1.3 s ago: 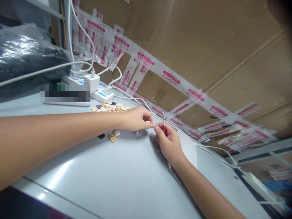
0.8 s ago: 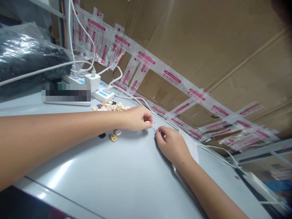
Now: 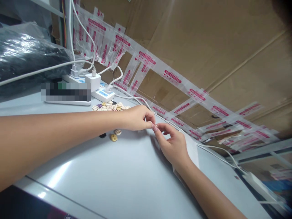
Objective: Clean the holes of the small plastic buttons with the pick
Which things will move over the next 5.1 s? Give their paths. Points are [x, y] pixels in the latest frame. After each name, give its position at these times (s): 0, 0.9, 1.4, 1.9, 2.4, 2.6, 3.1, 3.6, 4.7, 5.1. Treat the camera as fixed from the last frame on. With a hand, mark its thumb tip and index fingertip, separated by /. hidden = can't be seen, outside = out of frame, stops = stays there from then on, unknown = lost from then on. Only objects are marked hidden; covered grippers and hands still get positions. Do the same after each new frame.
left hand: [154, 128]/[153, 129] [147, 131]/[145, 132] [152, 127]/[152, 128] [151, 128]/[151, 129] [149, 128]/[150, 129] [149, 127]/[149, 127] [153, 126]/[151, 126] [155, 127]/[152, 127] [154, 127]/[152, 128] [152, 128]/[151, 128]
right hand: [155, 128]/[153, 130] [156, 126]/[156, 129] [156, 127]/[155, 130] [154, 129]/[151, 131] [157, 128]/[157, 130] [158, 127]/[158, 130] [157, 127]/[158, 129] [156, 127]/[156, 128] stops

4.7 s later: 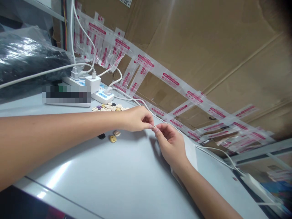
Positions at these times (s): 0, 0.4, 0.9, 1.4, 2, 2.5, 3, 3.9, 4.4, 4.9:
left hand: [152, 129]/[151, 129] [150, 129]/[150, 129] [151, 129]/[150, 130] [152, 130]/[150, 130] [140, 127]/[143, 128] [143, 129]/[145, 127] [151, 129]/[152, 127] [153, 131]/[153, 129] [154, 131]/[153, 128] [153, 132]/[157, 126]

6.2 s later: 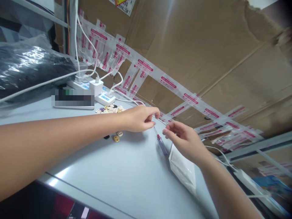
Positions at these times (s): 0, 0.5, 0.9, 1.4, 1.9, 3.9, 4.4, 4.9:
white tissue pack: [182, 167] [178, 154] [182, 154] [187, 158] [185, 159] [189, 154] stops
left hand: [151, 125]/[156, 123] [143, 126]/[146, 129] [142, 127]/[146, 130] [142, 127]/[146, 130] [139, 121]/[143, 123] unknown
right hand: [164, 132]/[167, 136] [175, 172]/[174, 178] [183, 171]/[177, 163] [188, 173]/[180, 162] [186, 171]/[182, 171] unknown

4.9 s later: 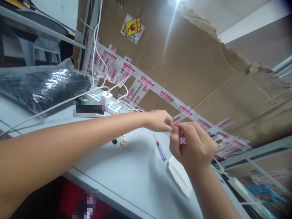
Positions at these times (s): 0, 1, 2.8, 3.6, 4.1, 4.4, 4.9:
small screwdriver pick with red and blue handle: [159, 146] [154, 137] [157, 133] [156, 133] stops
left hand: [165, 133]/[168, 133] [135, 137]/[135, 137] [146, 114]/[143, 117] [154, 125]/[155, 123] [154, 126]/[155, 123] [154, 127]/[155, 125] [153, 131]/[154, 129]
right hand: [172, 129]/[168, 130] [156, 139]/[156, 143] [156, 134]/[154, 143] [155, 133]/[155, 143] [156, 133]/[153, 142] [155, 134]/[153, 142] [154, 135]/[153, 145]

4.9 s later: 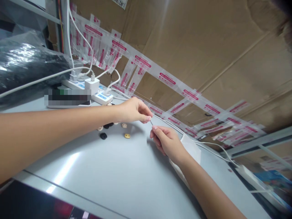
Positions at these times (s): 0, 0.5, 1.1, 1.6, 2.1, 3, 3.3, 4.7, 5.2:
small screwdriver pick with red and blue handle: [153, 125] [151, 127] [153, 126] [151, 127] [164, 130] [165, 130] [167, 128] [164, 129] [164, 130]
small white button: [150, 118] [149, 121] [150, 120] [149, 122] [152, 124] [152, 125] [149, 118] [151, 126] [151, 126]
left hand: [150, 121]/[151, 118] [148, 122]/[150, 121] [151, 122]/[151, 121] [149, 124]/[150, 123] [152, 127]/[155, 127] [152, 128]/[155, 128] [151, 122]/[151, 122] [151, 128]/[149, 129] [152, 128]/[150, 128]
right hand: [151, 126]/[151, 138] [150, 129]/[151, 142] [151, 125]/[152, 140] [151, 129]/[159, 144] [151, 124]/[154, 131] [153, 126]/[156, 132] [155, 124]/[158, 130] [151, 125]/[154, 130] [151, 125]/[154, 130]

